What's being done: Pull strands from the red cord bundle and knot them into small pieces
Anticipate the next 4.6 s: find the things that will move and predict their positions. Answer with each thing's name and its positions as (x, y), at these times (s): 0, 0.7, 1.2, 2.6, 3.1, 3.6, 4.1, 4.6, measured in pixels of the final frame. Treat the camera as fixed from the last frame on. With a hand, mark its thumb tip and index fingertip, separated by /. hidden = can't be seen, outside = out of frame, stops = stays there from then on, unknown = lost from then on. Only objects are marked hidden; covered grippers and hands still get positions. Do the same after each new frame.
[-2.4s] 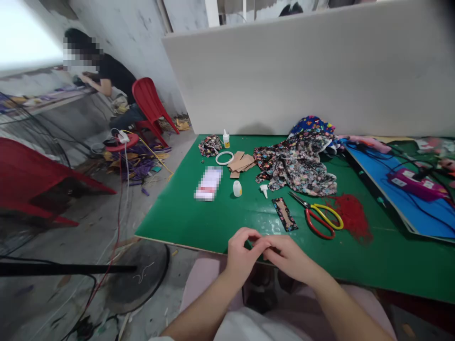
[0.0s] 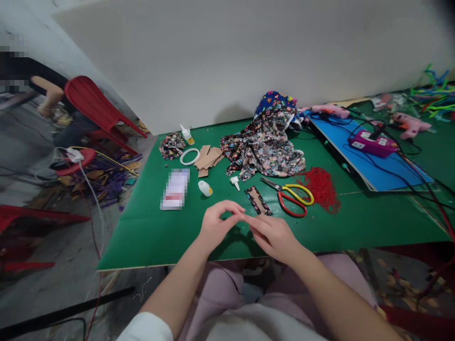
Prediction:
white nozzle cap: (235, 182) (233, 174) (207, 200) (199, 182) (199, 182) (199, 183) (198, 183) (186, 174)
glue bottle with yellow glue: (205, 189) (205, 189) (205, 189) (205, 189) (205, 189) (205, 189) (205, 189) (193, 178)
fabric-edged cardboard strip: (258, 202) (249, 207) (234, 201) stops
left hand: (243, 210)/(241, 214) (234, 179)/(227, 162) (210, 207)/(202, 193) (200, 182)/(203, 180) (200, 182)/(203, 181) (201, 181)/(202, 181) (201, 183)/(200, 162) (200, 183)/(180, 162)
right hand: (254, 230)/(241, 220) (255, 221)/(250, 199) (238, 208)/(235, 191) (235, 203)/(231, 187) stops

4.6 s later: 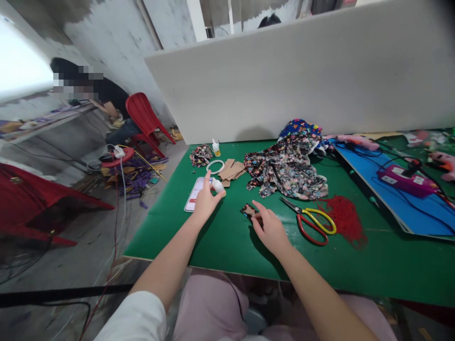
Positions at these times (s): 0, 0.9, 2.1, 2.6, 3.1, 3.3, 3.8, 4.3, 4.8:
white nozzle cap: (214, 182) (180, 174) stops
glue bottle with yellow glue: (218, 187) (184, 180) stops
left hand: (224, 192)/(210, 170) (191, 183)/(173, 170) (231, 226)/(234, 237) (231, 225)/(234, 237) (231, 226)/(234, 237) (231, 225)/(234, 237) (231, 225)/(234, 238) (241, 233)/(246, 232) (261, 221)/(265, 215)

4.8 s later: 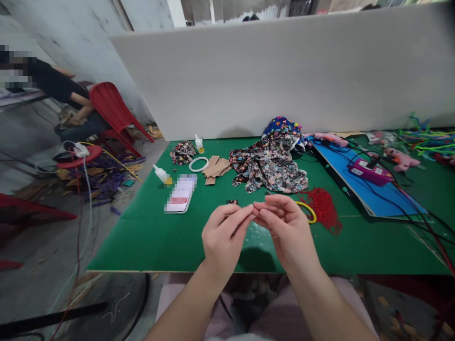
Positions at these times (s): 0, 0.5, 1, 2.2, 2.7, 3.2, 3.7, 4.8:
red and yellow scissors: (304, 211) (304, 211) (304, 211) (304, 211) (304, 211) (304, 211) (288, 212) (262, 181)
left hand: (248, 215)/(253, 208) (240, 222)/(246, 224) (243, 221)/(243, 218) (257, 254)/(268, 240) unknown
right hand: (261, 210)/(268, 200) (256, 211)/(260, 202) (248, 215)/(254, 209) (271, 242)/(266, 238) unknown

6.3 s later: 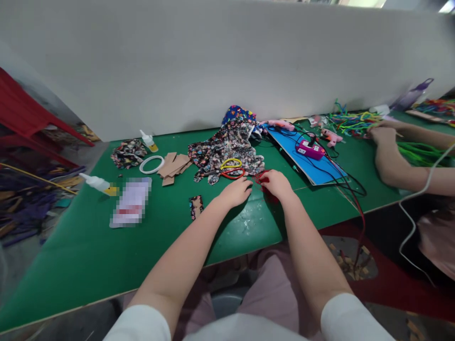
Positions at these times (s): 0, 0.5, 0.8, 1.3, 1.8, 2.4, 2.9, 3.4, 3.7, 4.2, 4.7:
fabric-edged cardboard strip: (196, 207) (196, 207) (196, 207) (196, 207) (196, 207) (198, 213) (197, 206) (196, 199) (192, 199) stops
red and yellow scissors: (230, 169) (230, 169) (230, 169) (225, 161) (221, 162) (226, 164) stops
red cord bundle: (266, 183) (272, 188) (270, 183) (280, 188) (278, 185) (275, 185) (275, 184) (279, 188) (278, 188) (279, 187) (263, 182)
left hand: (251, 189)/(253, 186) (254, 180)/(255, 175) (256, 183)/(257, 179) (239, 171)/(242, 166) (234, 166)/(237, 157) (204, 220)/(195, 205) (193, 215)/(193, 199) (197, 199)/(197, 181) (240, 190)/(244, 181) (238, 190)/(244, 188) (238, 192)/(244, 191)
right hand: (261, 183)/(260, 181) (272, 175)/(265, 176) (274, 170)/(266, 168) (250, 178)/(245, 173) (249, 187)/(239, 185) (252, 188)/(251, 186) (252, 194)/(253, 181) (255, 181)/(255, 181) (256, 179)/(256, 180) (253, 182)/(254, 181) (257, 174)/(258, 174)

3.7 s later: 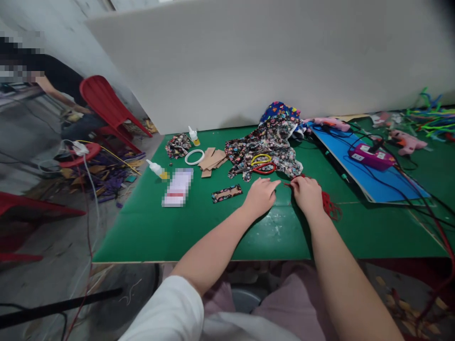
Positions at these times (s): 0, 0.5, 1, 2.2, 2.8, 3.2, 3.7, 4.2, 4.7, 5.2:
red cord bundle: (320, 197) (320, 195) (300, 187) (303, 190) (305, 191) (308, 193) (309, 190) (301, 191) (303, 193) (318, 194)
left hand: (275, 193)/(281, 183) (273, 192)/(279, 191) (272, 194)/(279, 194) (273, 195)/(280, 192) (280, 197)/(281, 177) (273, 189)/(277, 188) (271, 186)/(274, 188) stops
right hand: (293, 183)/(293, 184) (290, 186)/(291, 185) (297, 179)/(297, 178) (301, 175)/(302, 171) (280, 186)/(275, 183) (278, 186)/(275, 183) (283, 184)/(281, 185) (290, 178)/(290, 182) (292, 177)/(290, 182) (282, 185)/(281, 179)

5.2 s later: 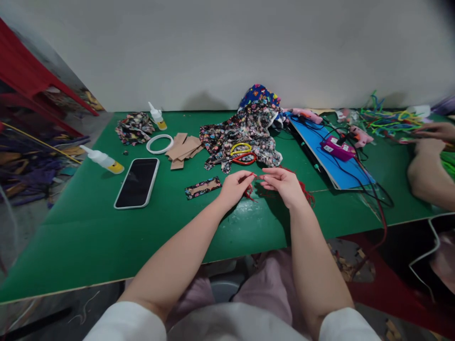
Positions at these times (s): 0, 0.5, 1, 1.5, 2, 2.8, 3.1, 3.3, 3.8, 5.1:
left hand: (254, 177)/(256, 178) (256, 179)/(256, 183) (259, 181)/(262, 181) (260, 181)/(262, 181) (259, 182)/(260, 178) (261, 185)/(261, 179) (260, 180)/(257, 175) (260, 181)/(258, 176) (257, 176)/(255, 173) (259, 179)/(256, 175)
right hand: (263, 178)/(262, 170) (255, 187)/(260, 184) (257, 185)/(261, 183) (257, 183)/(264, 182) (258, 182)/(265, 181) (260, 177)/(263, 177) (265, 172)/(262, 176) (260, 180)/(259, 178) (273, 169)/(272, 173) (258, 180)/(257, 181)

